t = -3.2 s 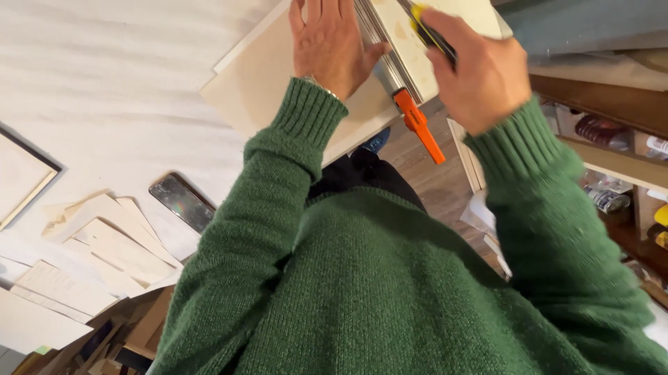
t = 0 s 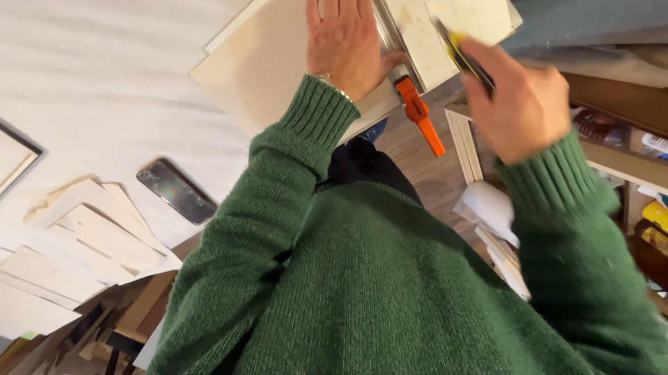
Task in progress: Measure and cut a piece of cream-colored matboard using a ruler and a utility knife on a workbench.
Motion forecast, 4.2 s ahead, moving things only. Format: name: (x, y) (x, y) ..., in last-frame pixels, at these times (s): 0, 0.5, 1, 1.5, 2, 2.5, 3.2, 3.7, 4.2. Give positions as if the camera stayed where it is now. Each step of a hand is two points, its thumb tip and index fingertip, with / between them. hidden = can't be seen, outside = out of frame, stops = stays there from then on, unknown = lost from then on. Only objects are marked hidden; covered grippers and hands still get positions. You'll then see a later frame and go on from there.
yellow and black utility knife: (462, 57) (437, 56) (413, 56) (476, 99) (442, 54) (404, 4) (507, 113) (461, 65) (410, 11)
right hand: (467, 81)/(467, 45) outside (426, 78)/(418, 50) (475, 121)/(480, 87) outside (418, 18)/(424, 12) (503, 142)/(505, 116) outside (428, 26)/(426, 16)

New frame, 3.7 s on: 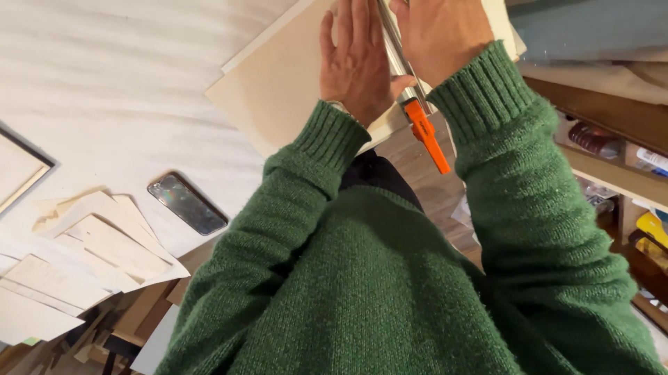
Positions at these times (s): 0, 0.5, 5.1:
yellow and black utility knife: (467, 89) (418, 38) (495, 126)
right hand: (407, 7)/(413, 9) (435, 52)/(433, 43) (480, 154)/(503, 134)

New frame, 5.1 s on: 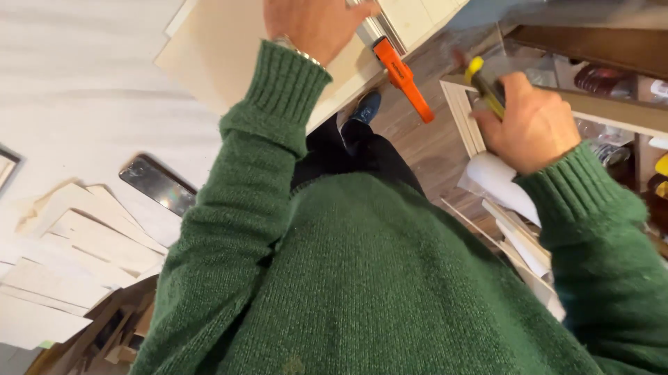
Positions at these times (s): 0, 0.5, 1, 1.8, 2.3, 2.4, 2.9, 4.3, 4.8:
yellow and black utility knife: (484, 86) (469, 55) (537, 62) (266, 136) (240, 153) (225, 157) (195, 165) (229, 142) (229, 142)
orange spring clamp: (402, 77) (402, 77) (402, 77) (402, 77) (402, 77) (402, 77) (402, 77) (429, 79) (503, 26)
metal ruler: hidden (355, 20) (355, 20) (355, 20) (355, 20) (355, 20) (355, 20) outside outside
narrow matboard strip: hidden hidden hidden (43, 242) (79, 283) (86, 274) (133, 244) stops
right hand: (471, 118)/(494, 95) (446, 69)/(457, 62) (521, 63)/(518, 62) (281, 148)/(290, 141) (248, 158)/(258, 153) (238, 162)/(248, 158) (208, 180)/(208, 163) (432, 104)/(436, 87) (497, 59)/(500, 47)

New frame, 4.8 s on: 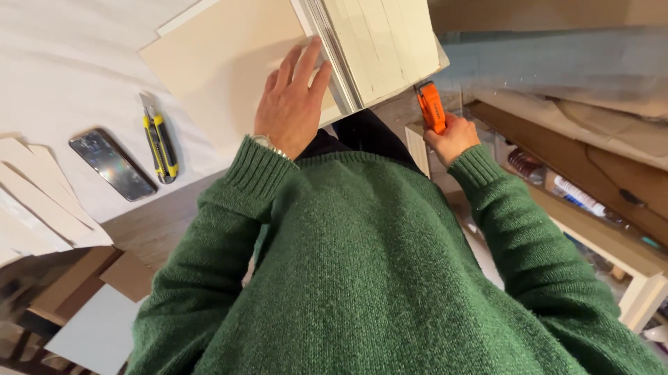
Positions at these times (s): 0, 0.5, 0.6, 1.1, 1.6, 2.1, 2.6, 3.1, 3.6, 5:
orange spring clamp: (431, 106) (425, 77) (412, 83) (430, 83) stops
metal ruler: (330, 50) (310, 64) (310, 64) (310, 64) (353, 52) (384, 48) (375, 51) (371, 53) (396, 56) (332, 43)
cream matboard sheet: (235, 65) (235, 65) (235, 65) (235, 65) (235, 65) (309, 77) (300, 78) (294, 81) (298, 77) (269, 58)
left hand: (312, 93)/(322, 62) (257, 127)/(243, 102) (227, 139)/(210, 117) (231, 149)/(227, 133) (222, 143)/(218, 128) (242, 127)/(238, 108) (311, 98)/(311, 65) (306, 97)/(316, 64) (308, 101)/(319, 64) (303, 94)/(297, 85)
right hand: (426, 130)/(431, 121) (413, 103)/(430, 86) (407, 100)/(433, 75) (353, 81)/(372, 58) (385, 67)/(396, 50) (411, 79)/(417, 65) (397, 63)/(402, 54) outside/(383, 3) (398, 38)/(394, 46) (326, 44)/(323, 21)

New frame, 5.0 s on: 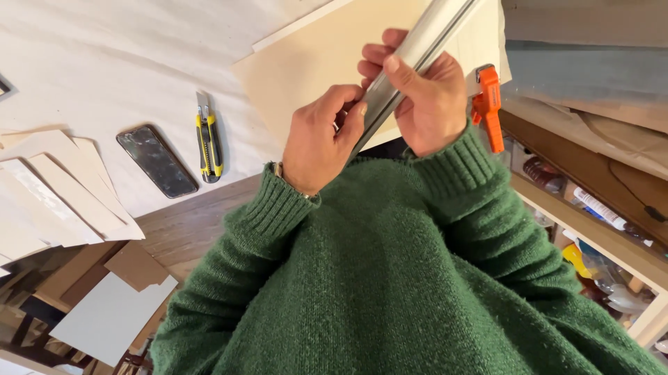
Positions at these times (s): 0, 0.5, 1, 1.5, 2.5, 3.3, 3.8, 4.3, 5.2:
yellow and black utility knife: (208, 140) (208, 140) (208, 140) (208, 140) (208, 140) (208, 140) (208, 140) (208, 140) (234, 88)
metal ruler: (412, 60) (415, 78) (419, 86) (422, 88) outside outside stops
cream matboard sheet: (334, 68) (334, 68) (334, 68) (334, 68) (334, 68) (398, 66) (408, 74) (406, 70) (452, 59)
left hand: (364, 107)/(358, 98) (343, 133)/(338, 126) (334, 150)/(328, 142) (326, 154)/(321, 146) outside (300, 116)/(292, 111) (308, 111)/(305, 106) (296, 94)/(288, 89) (272, 104)/(258, 111)
right hand: (396, 58)/(394, 33) outside (465, 27)/(462, 15) (462, 39)/(459, 26) (461, 113)/(465, 106) (473, 102)/(468, 97) (437, 107)/(436, 104) (449, 101)/(440, 97) (551, 11)/outside

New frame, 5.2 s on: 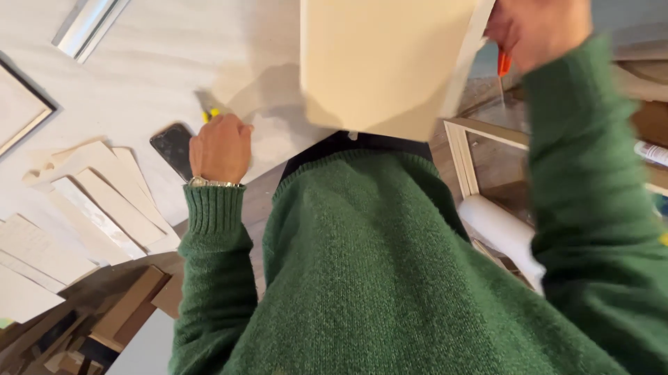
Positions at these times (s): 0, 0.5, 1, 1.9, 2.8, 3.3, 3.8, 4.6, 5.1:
yellow and black utility knife: (212, 116) (182, 133) (182, 142) stops
cream matboard sheet: (384, 57) hidden hidden (321, 56) (304, 62) (244, 80) (287, 68) (319, 67) (234, 121)
left hand: (249, 126)/(238, 135) (229, 133)/(228, 133) (255, 127)/(247, 111) (276, 125)/(278, 100) (276, 117)/(273, 94) (265, 99)/(245, 67) (221, 28)/outside (266, 128)/(255, 107) (220, 112)/(215, 97)

